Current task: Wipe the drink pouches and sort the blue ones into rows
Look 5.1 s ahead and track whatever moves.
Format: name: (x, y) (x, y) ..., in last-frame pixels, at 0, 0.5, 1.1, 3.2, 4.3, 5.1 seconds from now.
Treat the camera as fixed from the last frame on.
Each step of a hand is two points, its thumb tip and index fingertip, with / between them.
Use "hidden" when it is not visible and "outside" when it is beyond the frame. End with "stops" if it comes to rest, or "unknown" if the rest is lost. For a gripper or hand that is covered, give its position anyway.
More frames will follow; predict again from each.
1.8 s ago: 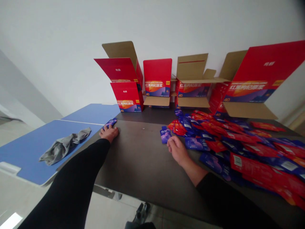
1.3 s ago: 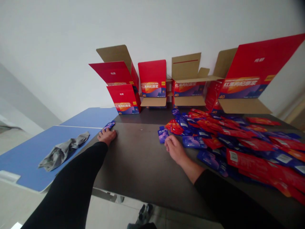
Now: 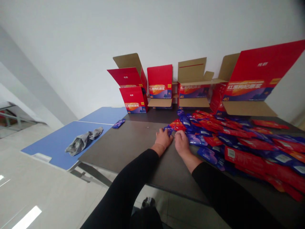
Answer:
blue drink pouch: (168, 131) (137, 126) hidden (125, 123) stops
blue drink pouch: hidden hidden hidden (178, 120) (170, 128) (140, 124)
left hand: (172, 136)/(168, 131) (138, 129)/(137, 127) unknown
right hand: (177, 133)/(176, 136) (175, 134)/(175, 138) (175, 135)/(174, 139) (171, 139)/(172, 142) (171, 133)/(168, 138) (170, 136)/(168, 136)

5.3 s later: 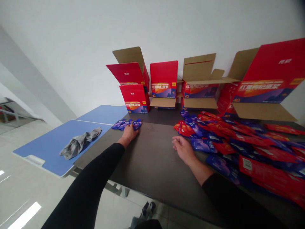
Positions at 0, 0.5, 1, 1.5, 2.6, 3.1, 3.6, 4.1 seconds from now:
blue drink pouch: hidden hidden hidden hidden (169, 126) (173, 131) (171, 131) (156, 129)
left hand: (138, 130)/(134, 126) (136, 129)/(129, 126) (135, 128)/(127, 126) (174, 119)/(173, 118) (165, 120)/(164, 123) (175, 135)/(172, 135) (175, 136)/(172, 130) (158, 129)/(156, 129)
right hand: (174, 140)/(172, 139) (174, 141)/(172, 139) (174, 141)/(172, 139) (173, 150)/(172, 156) (173, 136)/(175, 142) (173, 138)/(173, 139) (172, 143)/(169, 136) (179, 141)/(177, 138)

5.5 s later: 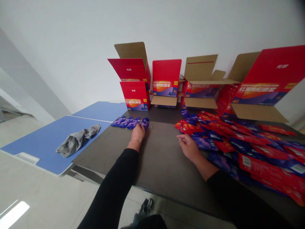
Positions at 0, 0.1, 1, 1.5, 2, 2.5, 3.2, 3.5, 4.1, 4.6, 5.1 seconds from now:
blue drink pouch: hidden hidden hidden hidden hidden hidden (188, 107) (162, 122) (153, 127) (150, 126) (150, 126)
left hand: (143, 126)/(142, 125) (141, 126)/(139, 124) (144, 129)/(143, 127) (143, 130)/(142, 127) (159, 133)/(159, 136) (160, 133)/(160, 136) (162, 127)/(161, 132) (159, 125)/(159, 125) (131, 125)/(135, 125) (132, 125)/(135, 124) (142, 122)/(145, 122)
right hand: (179, 140)/(177, 137) (179, 140)/(176, 137) (179, 141)/(176, 138) (179, 141)/(176, 138) (180, 140)/(176, 139) (199, 122)/(203, 119) (193, 108)/(192, 110) (164, 125)/(164, 127) (153, 130)/(154, 126) (149, 130)/(151, 127) (154, 125)/(156, 125)

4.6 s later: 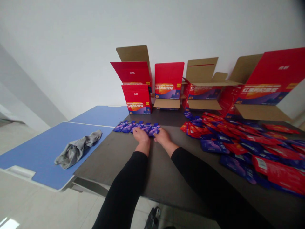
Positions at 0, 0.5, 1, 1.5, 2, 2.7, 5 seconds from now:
blue drink pouch: hidden hidden hidden hidden (183, 114) (174, 135) hidden
blue drink pouch: hidden hidden hidden hidden (187, 115) (179, 131) (176, 133)
left hand: (136, 129)/(140, 128) (147, 126)/(150, 126) (171, 133)/(171, 131) (172, 135)/(173, 133) (176, 132)/(176, 131) (174, 133)/(180, 134) unknown
right hand: (154, 134)/(156, 130) (159, 129)/(161, 128) (191, 123)/(193, 121) (197, 123)/(195, 121) (189, 117)/(190, 112) (181, 134)/(178, 130) (173, 137)/(174, 134)

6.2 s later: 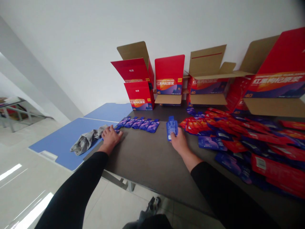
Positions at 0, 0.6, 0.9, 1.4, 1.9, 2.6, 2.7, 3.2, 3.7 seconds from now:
blue drink pouch: (115, 130) (110, 134) stops
blue drink pouch: (172, 128) (173, 122) (171, 124) (145, 124) (124, 132) (121, 133) (119, 136) stops
left hand: (123, 132)/(115, 126) (173, 130)/(174, 127) (175, 131)/(174, 132) (147, 132)/(144, 125) (124, 139)/(120, 134) (126, 137)/(123, 134) (137, 136)/(135, 136) (164, 129)/(162, 132) (170, 132)/(168, 134)
right hand: (171, 132)/(172, 129) (175, 129)/(171, 128) (176, 127)/(170, 132) (173, 130)/(167, 129) (172, 130)/(166, 132) (171, 130)/(166, 133) (171, 130)/(167, 134) (175, 129)/(172, 136) (191, 137)/(189, 136)

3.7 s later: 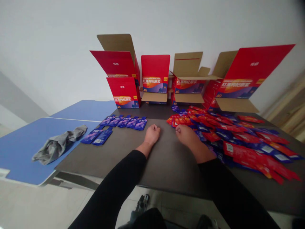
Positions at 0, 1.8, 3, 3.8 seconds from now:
left hand: (158, 129)/(156, 131) (163, 130)/(160, 133) (166, 128)/(164, 122) (169, 131)/(166, 124)

